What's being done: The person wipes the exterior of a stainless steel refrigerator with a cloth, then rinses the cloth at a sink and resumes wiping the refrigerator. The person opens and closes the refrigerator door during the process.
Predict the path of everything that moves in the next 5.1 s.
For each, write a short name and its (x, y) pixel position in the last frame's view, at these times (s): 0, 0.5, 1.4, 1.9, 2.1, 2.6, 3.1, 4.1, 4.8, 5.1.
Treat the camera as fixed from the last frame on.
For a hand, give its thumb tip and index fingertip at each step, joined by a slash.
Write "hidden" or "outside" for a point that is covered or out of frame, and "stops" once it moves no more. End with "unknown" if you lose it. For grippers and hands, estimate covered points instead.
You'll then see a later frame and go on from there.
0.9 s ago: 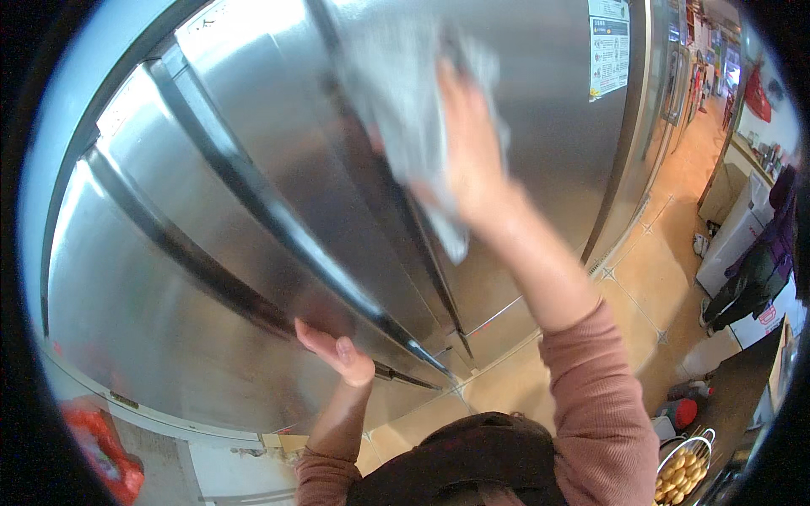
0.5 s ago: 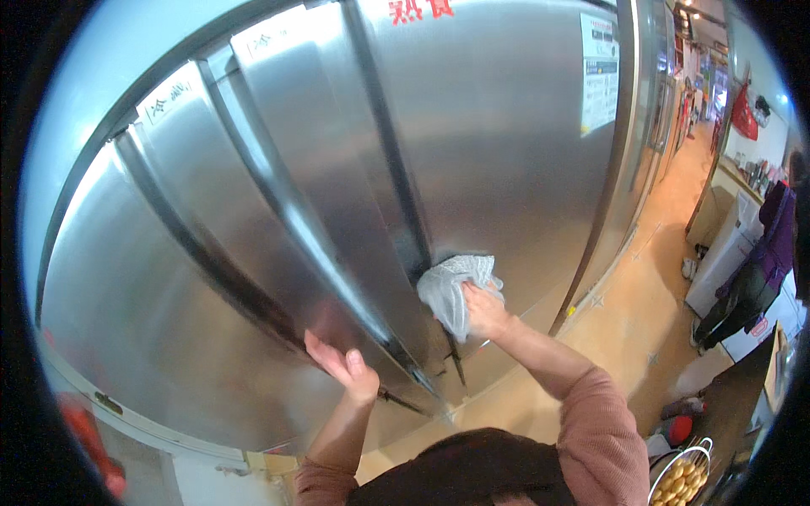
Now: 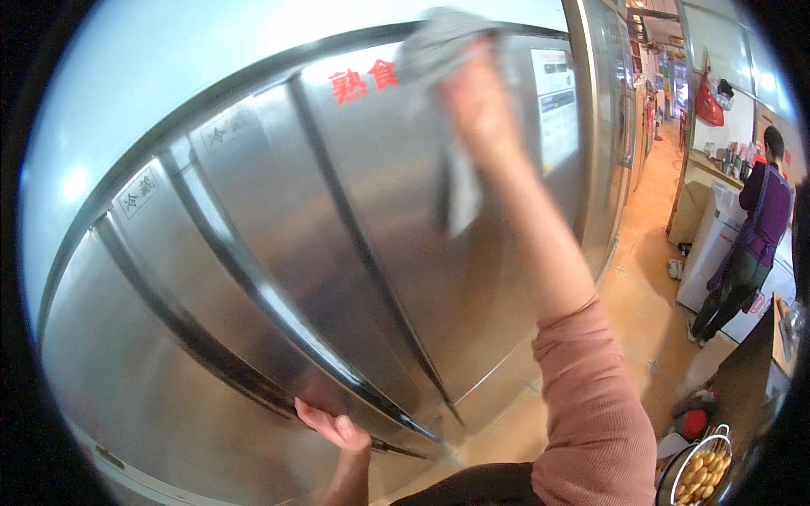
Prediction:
gray cleaning cloth: (449, 76) (420, 197) (375, 217) (429, 377) (487, 305) (485, 331) (495, 320) (541, 293) (480, 365) (514, 317)
left hand: (339, 416)/(295, 393) (324, 417)/(288, 391) (336, 418)/(294, 389) (316, 420)/(290, 387) (314, 413)/(279, 384) (306, 417)/(267, 388) (305, 421)/(273, 388) (309, 423)/(276, 392) (304, 415)/(273, 386) (306, 417)/(272, 388)
right hand: (444, 85)/(467, 52) (414, 239)/(415, 185) (363, 252)/(361, 227) (427, 403)/(425, 370) (468, 313)/(501, 288) (457, 337)/(480, 313) (468, 314)/(501, 292) (519, 279)/(544, 269) (447, 367)/(478, 349) (500, 307)/(521, 293)

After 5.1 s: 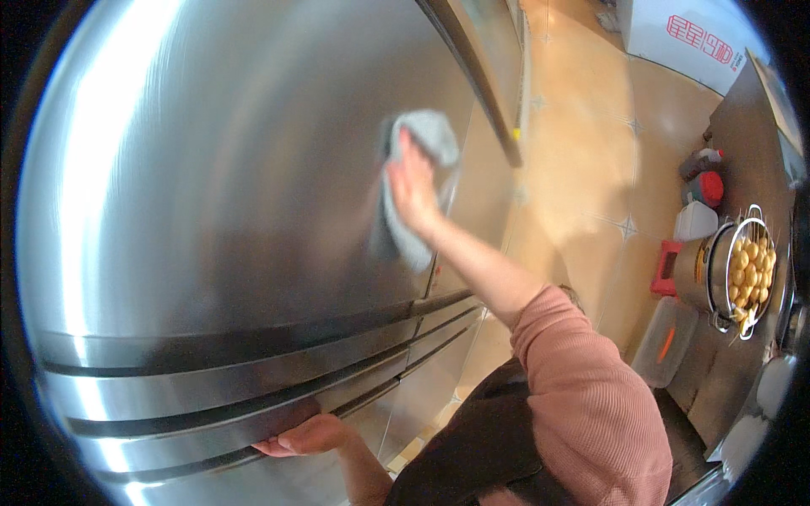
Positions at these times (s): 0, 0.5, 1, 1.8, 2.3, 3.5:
gray cleaning cloth: (418, 171) (261, 82) (469, 114) (361, 35) hidden (461, 117)
left hand: (276, 446)/(247, 433) (270, 435)/(253, 433) (267, 429)/(252, 445) (280, 425)/(267, 440) (286, 427)/(271, 438) (271, 431)/(260, 442)
right hand: (389, 171)/(408, 134) (228, 116)/(226, 53) (457, 100)/(470, 90) (331, 78)/(325, 39) unknown

